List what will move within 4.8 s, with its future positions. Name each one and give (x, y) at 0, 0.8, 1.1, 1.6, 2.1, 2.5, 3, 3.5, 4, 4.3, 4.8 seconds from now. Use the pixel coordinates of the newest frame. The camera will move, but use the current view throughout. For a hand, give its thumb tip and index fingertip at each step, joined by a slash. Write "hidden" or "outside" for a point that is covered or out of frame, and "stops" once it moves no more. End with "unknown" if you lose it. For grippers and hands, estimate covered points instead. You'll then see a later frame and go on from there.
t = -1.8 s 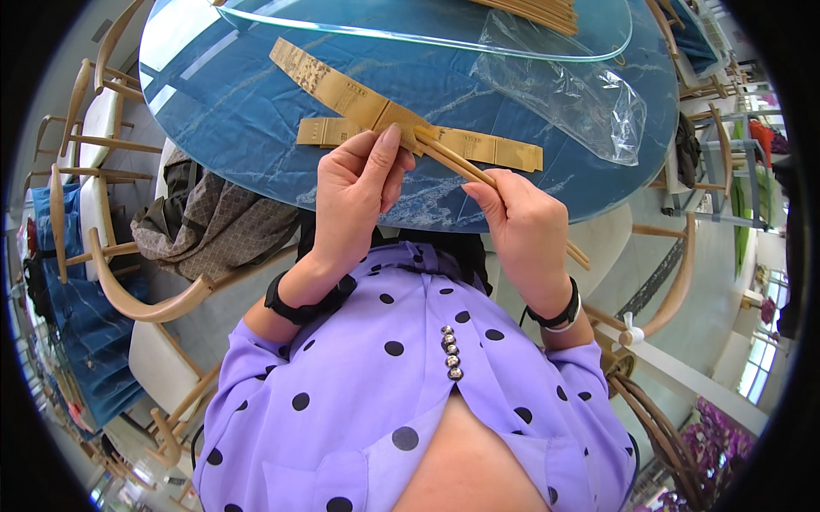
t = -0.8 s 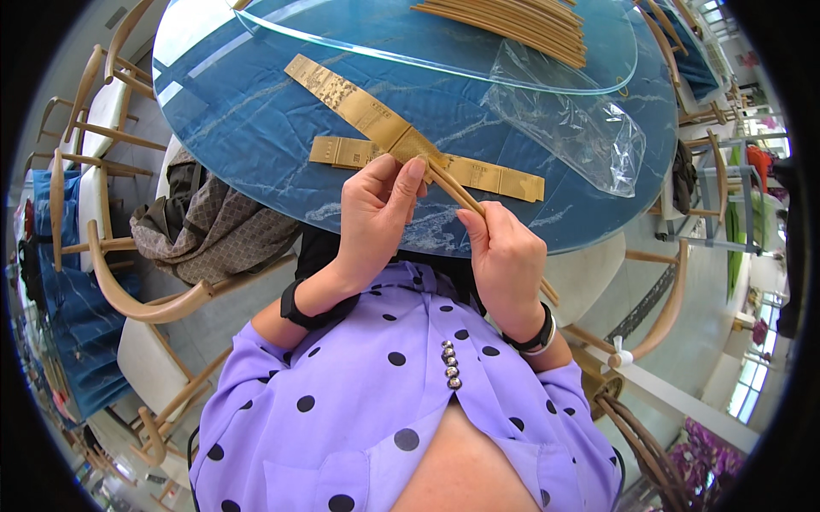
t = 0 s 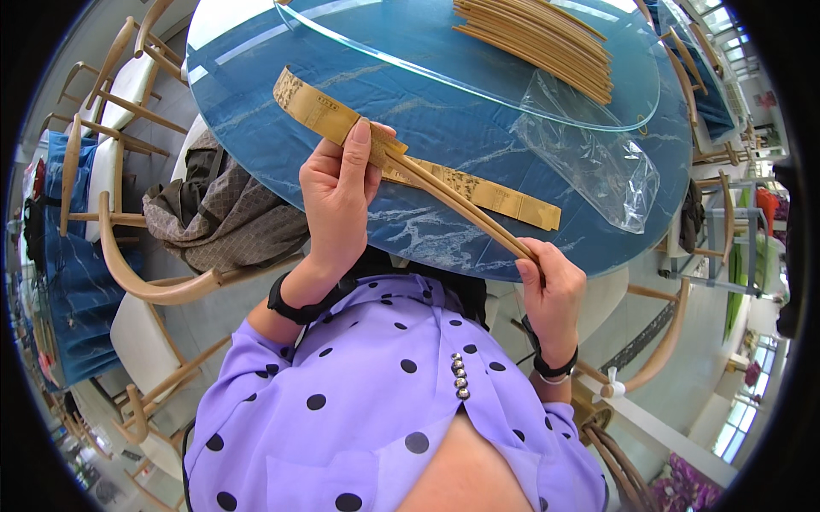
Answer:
gold paper chopstick sleeve: (332, 120) (352, 105) (358, 113) (362, 118) (378, 127) (389, 128) (412, 151) stops
pair of wooden chopsticks: (464, 207) (468, 214) (468, 200) (473, 202) (478, 208) (483, 213) (494, 230) (495, 233) (499, 241) stops
left hand: (360, 125)/(391, 134) (380, 120)/(410, 133) (389, 128)/(425, 140) (394, 137)/(427, 144) (405, 140)/(427, 135) (421, 149)/(442, 143) (416, 151)/(439, 148) (412, 153)/(433, 147) (401, 131)/(396, 95) (407, 135)/(408, 103) (376, 115)/(408, 101)
right hand: (512, 257)/(523, 240) (530, 275)/(532, 280) (544, 266)/(543, 278) (551, 268)/(548, 280) (550, 273)/(547, 285) (545, 275)/(543, 285) (549, 274)/(545, 287) (549, 277)/(544, 288) (542, 286)/(541, 294) (542, 285)/(541, 294) (549, 285)/(540, 295)

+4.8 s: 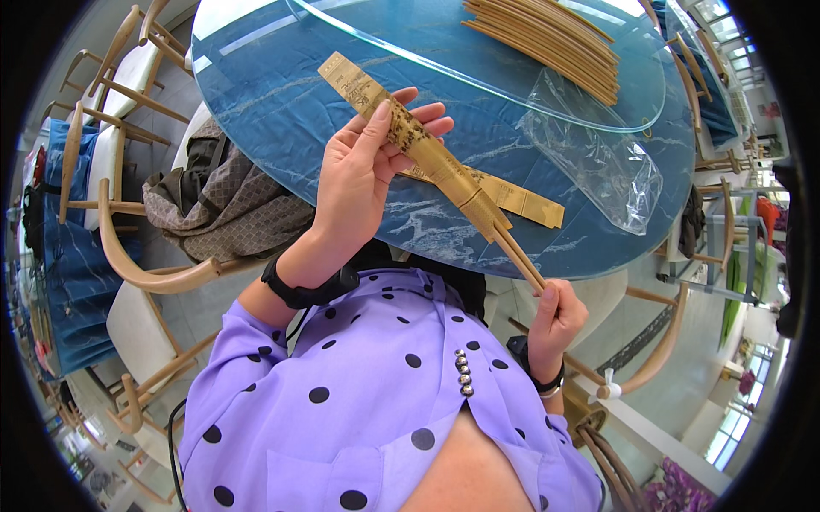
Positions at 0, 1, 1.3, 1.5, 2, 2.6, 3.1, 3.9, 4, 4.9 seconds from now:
gold paper chopstick sleeve: (418, 141) (409, 138) (409, 139) (419, 151) (426, 162) (424, 162) (422, 162) (426, 171) (422, 172) (410, 187)
pair of wooden chopsticks: (500, 237) (498, 248) (501, 251) (505, 259) (512, 267) (520, 266) (525, 266) hidden hidden hidden
left hand: (382, 106)/(414, 94) (417, 125)/(423, 103) (406, 120)/(428, 106) (411, 128)/(437, 119) (401, 126)/(427, 116) unknown
right hand: (549, 282)/(540, 293) (508, 282)/(518, 284) (513, 283)/(520, 287) (512, 279)/(519, 284) (511, 277)/(520, 283) (516, 277)/(522, 283) (532, 276)/(533, 280) (518, 271)/(515, 279) (515, 277)/(509, 282) (488, 289)/(509, 284)

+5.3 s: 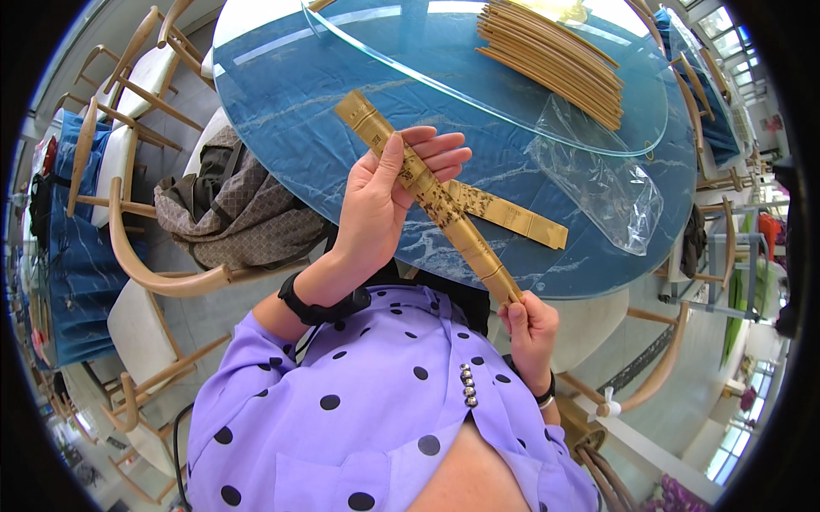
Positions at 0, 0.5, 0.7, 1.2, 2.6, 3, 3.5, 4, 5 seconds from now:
gold paper chopstick sleeve: (434, 198) (437, 180) (446, 183) (433, 194) (426, 203) (436, 213) (431, 208) (431, 102) outside
left hand: (389, 131)/(436, 129) (378, 104)/(451, 105) (318, 117)/(474, 111) (287, 143)/(479, 120) (401, 121)/(419, 146) (426, 132)/(440, 161) (420, 130)/(435, 159) (445, 88)/(456, 95) outside
right hand: (511, 298)/(503, 312) (511, 289)/(497, 307) (521, 294)/(509, 311) (513, 307)/(508, 318) (459, 329)/(477, 309) (448, 329)/(467, 312) (463, 313)/(462, 307) (462, 298)/(473, 278) (558, 112)/(566, 105)

